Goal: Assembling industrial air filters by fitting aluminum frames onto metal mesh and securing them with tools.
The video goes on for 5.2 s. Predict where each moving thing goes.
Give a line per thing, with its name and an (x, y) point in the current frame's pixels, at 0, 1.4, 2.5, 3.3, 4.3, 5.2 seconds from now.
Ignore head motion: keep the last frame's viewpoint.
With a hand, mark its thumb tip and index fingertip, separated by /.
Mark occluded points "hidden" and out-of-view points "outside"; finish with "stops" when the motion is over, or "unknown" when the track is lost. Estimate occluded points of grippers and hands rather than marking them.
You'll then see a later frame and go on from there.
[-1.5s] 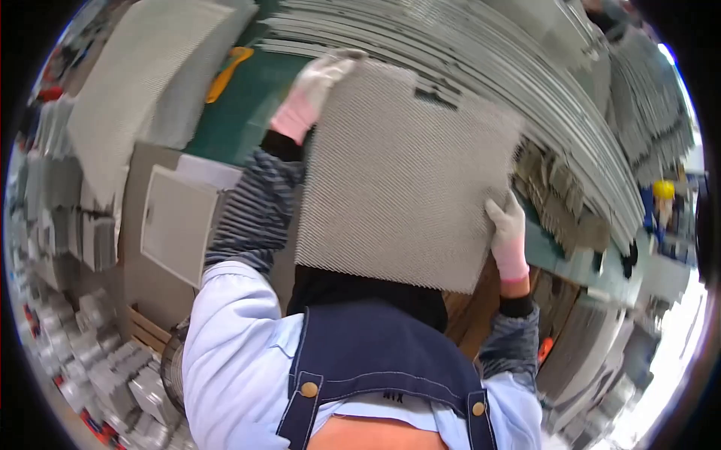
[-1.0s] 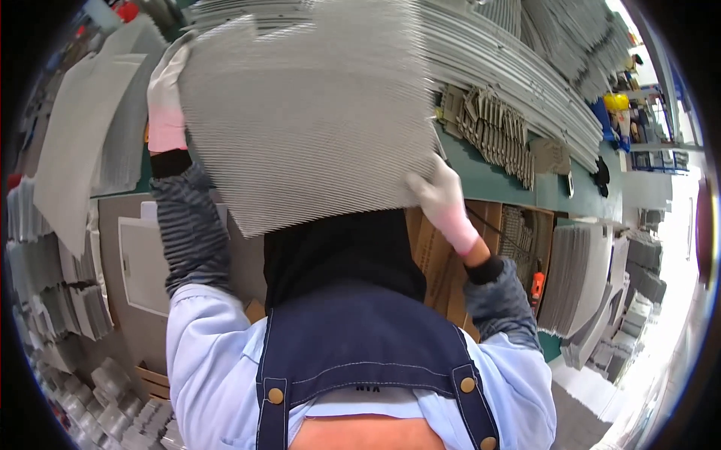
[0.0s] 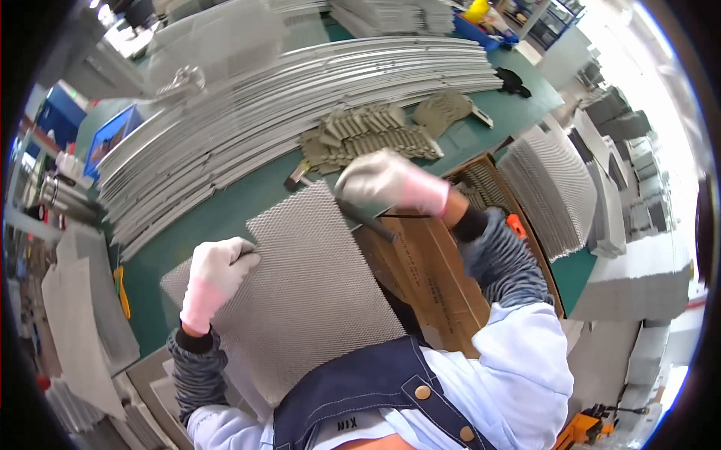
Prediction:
notched metal mesh sheet: (302, 295) (288, 302) (286, 303) (283, 302) (292, 302) (274, 295)
olive-gray latch plate: hidden (244, 211) (256, 240) (256, 235) (251, 251) (260, 223)
left hand: (255, 258)/(253, 249) (275, 250)/(274, 218) (231, 247)/(233, 239) (231, 237)/(231, 221) (166, 294)/(174, 284) (184, 258)/(180, 233)
right hand: (347, 191)/(344, 183) (251, 206)/(243, 203) (279, 255)/(263, 233) (278, 251)/(267, 224) (348, 98)/(353, 95) (456, 56)/(453, 52)

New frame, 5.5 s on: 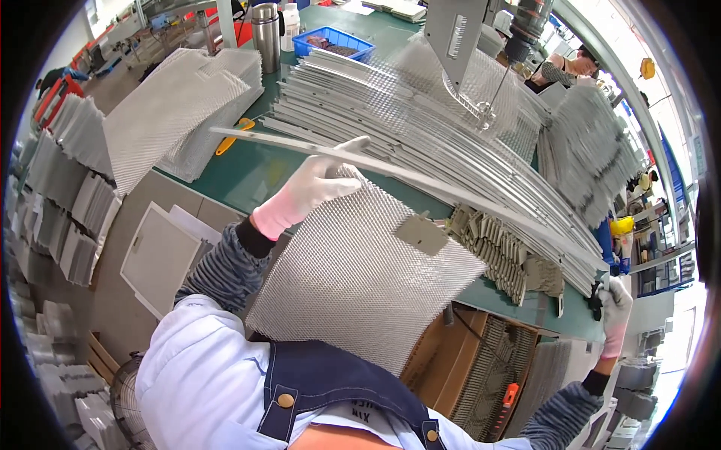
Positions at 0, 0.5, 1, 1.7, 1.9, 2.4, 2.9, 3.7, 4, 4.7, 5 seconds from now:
notched metal mesh sheet: (355, 276) (349, 300) (321, 293) (317, 296) (323, 297) (352, 295) (358, 311) (335, 292) (353, 275) (340, 270) (355, 261)
olive-gray latch plate: (422, 234) (437, 272) (402, 258) (384, 266) (385, 264) (349, 244) (357, 263) (423, 242) (437, 229) (419, 226) (421, 224)
aluminum frame strip: (417, 180) (279, 181) (255, 180) (280, 211) (291, 210) (318, 208) (334, 224) (319, 158) (342, 144) (337, 155) (344, 155)
left hand: (355, 179)/(365, 150) (327, 228)/(346, 185) (290, 196)/(305, 179) (227, 211)/(236, 170) (226, 212)/(238, 168) (208, 174)/(226, 161) (211, 173)/(228, 157) (279, 184)/(280, 161) (293, 218)/(301, 206) (317, 194)/(313, 198) (315, 219)/(322, 218)
right hand: (603, 288)/(602, 285) (497, 240)/(480, 222) (370, 215)/(365, 197) (449, 280)/(429, 251) (435, 269)/(423, 249) (495, 277)/(476, 254) (485, 299)/(485, 307) (419, 235)/(413, 197) (435, 215)/(434, 187) (413, 211)/(414, 196) (419, 208)/(419, 190)

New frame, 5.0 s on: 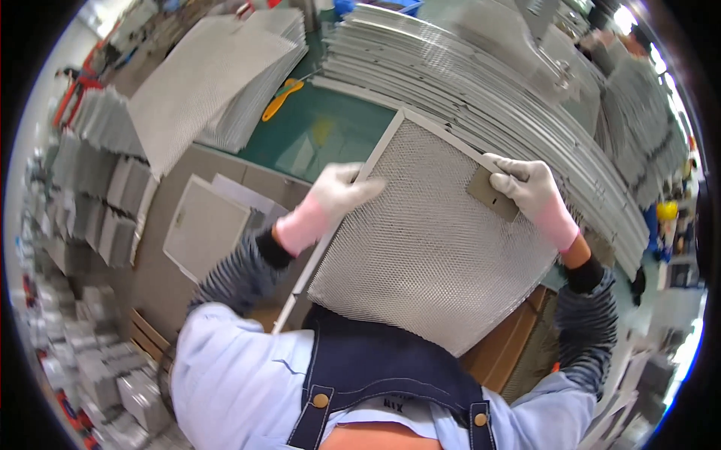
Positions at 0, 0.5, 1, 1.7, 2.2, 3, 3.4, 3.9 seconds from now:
notched metal mesh sheet: (426, 231) (416, 253) (434, 265) (446, 163) (450, 182) (411, 261) (429, 263) (423, 259)
olive-gray latch plate: (493, 192) (457, 189) (463, 193) (385, 176) (304, 165) (283, 252) (310, 252) (312, 246)
aluminum frame strip: (411, 115) (388, 134) (427, 153) (282, 105) (276, 207) (272, 296) (312, 299) (309, 296)
left hand: (383, 185)/(389, 183) (322, 245)/(327, 238) (343, 221)/(357, 228) (254, 194)/(261, 189) (388, 308)/(401, 294) (463, 209)/(454, 185) (460, 213)/(452, 189) (468, 203)/(456, 181)
right hand: (493, 176)/(490, 156) (452, 175)/(456, 176) (515, 260)/(506, 255) (510, 262)/(504, 256) (578, 179)/(569, 171) (500, 224)/(493, 219) (513, 243)/(508, 236) (521, 229)/(504, 196)

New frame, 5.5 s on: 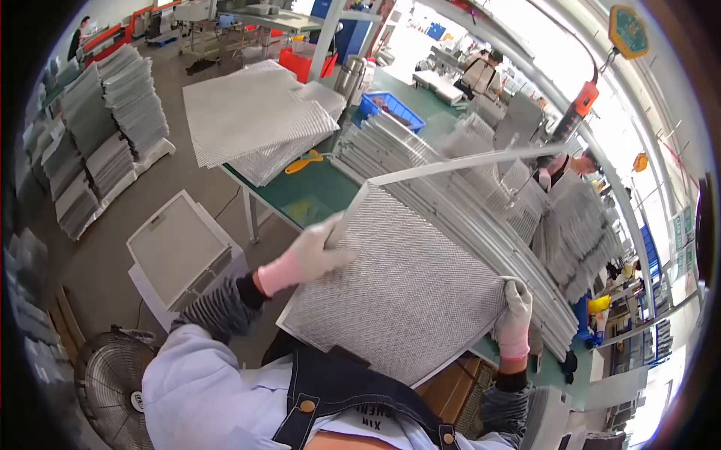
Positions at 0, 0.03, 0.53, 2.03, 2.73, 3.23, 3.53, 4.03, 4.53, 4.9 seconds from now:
notched metal mesh sheet: (394, 287) (395, 290) (395, 292) (394, 296) (371, 230) (439, 197) (445, 176) (439, 164) stops
olive-gray latch plate: (350, 357) (350, 358) (352, 351) (370, 342) (389, 229) (399, 145) (416, 140) (415, 133) (423, 136) (422, 135)
aluminum frame strip: (293, 332) (294, 333) (295, 325) (317, 307) (341, 215) (401, 120) (417, 123) (413, 117) (424, 118) (422, 119)
small black-handled mallet: (463, 313) (463, 313) (463, 313) (463, 313) (463, 313) (463, 313) (463, 313) (451, 288) (581, 177) (546, 185)
left hand: (354, 250)/(358, 213) (357, 245)/(359, 193) (391, 228)/(417, 221) (432, 268)/(458, 241) (299, 206)/(297, 218) (472, 206)/(498, 178) (478, 205)/(491, 167) (492, 203)/(499, 183) (495, 205)/(507, 165) (495, 204)/(508, 165)
right hand: (524, 275)/(509, 273) (515, 281)/(501, 281) (545, 292)/(525, 263) (468, 289)/(478, 283) (527, 175)/(517, 167) (512, 209)/(509, 214) (489, 233)/(484, 221) (446, 282)/(449, 279) (563, 178)/(555, 173) (535, 185)/(530, 176)

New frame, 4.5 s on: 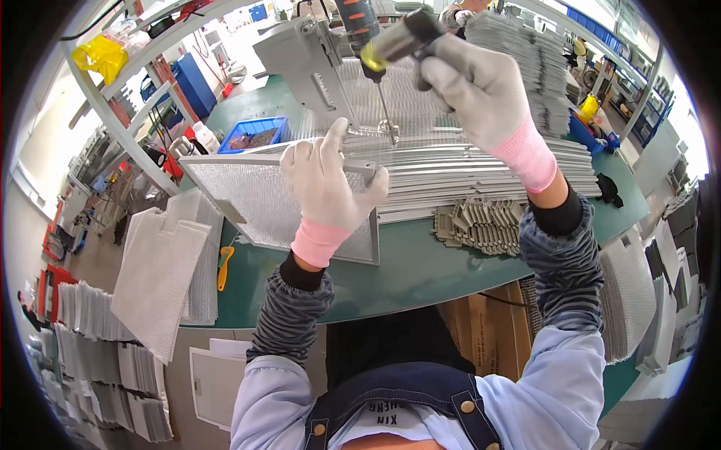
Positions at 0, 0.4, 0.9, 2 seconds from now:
notched metal mesh sheet: (279, 206) (277, 204) (268, 204) (243, 229)
aluminum frame strip: (212, 197) (212, 198) (201, 204) (187, 205)
small black-handled mallet: (428, 62) (387, 130) (395, 193) (441, 268)
left hand: (378, 170)/(343, 121) (378, 169)/(344, 120) (373, 170)/(348, 139) (358, 229)/(323, 210)
right hand: (417, 73)/(404, 71) (391, 117)/(377, 107) (400, 168)/(401, 178) (424, 247)/(422, 246)

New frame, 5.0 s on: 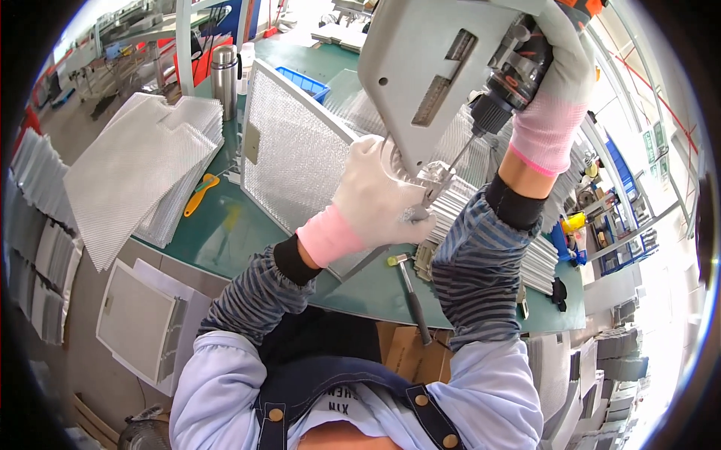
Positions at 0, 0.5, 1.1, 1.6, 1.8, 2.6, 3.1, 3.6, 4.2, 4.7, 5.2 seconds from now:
notched metal mesh sheet: (306, 160) (307, 161) (299, 162) (302, 166) (306, 169) (298, 171) (290, 166) (299, 172) (321, 177) (335, 175) (325, 228)
olive-gray latch plate: (252, 143) (252, 144) (246, 146) (254, 144) (263, 144) (250, 151) (238, 153) (251, 154) (288, 157) hidden hidden
aluminum frame strip: (247, 110) (247, 112) (243, 116) (246, 109) (255, 105) (239, 116) (230, 121) (241, 123) (278, 119) (319, 121) (328, 237)
electric screwdriver with gray screw feeder: (479, 67) (478, 70) (469, 63) (440, 73) (470, 67) (473, 67) (473, 67) (473, 67) (473, 67) (473, 67) hidden
left hand: (424, 217)/(415, 202) (427, 216)/(419, 199) (423, 217)/(413, 197) (413, 214)/(410, 189) (415, 216)/(418, 185) (410, 217)/(405, 190) (421, 221)/(406, 192) (417, 215)/(409, 191) (408, 214)/(402, 195) (397, 212)/(403, 189) (321, 156)/(328, 138)
right hand: (543, 5)/outside outside (529, 1)/(522, 5) outside outside (427, 214)/(417, 195) (432, 217)/(428, 200) (435, 201)/(430, 188) (422, 226)/(418, 208) (462, 285)/(483, 251) (487, 384)/(492, 382)

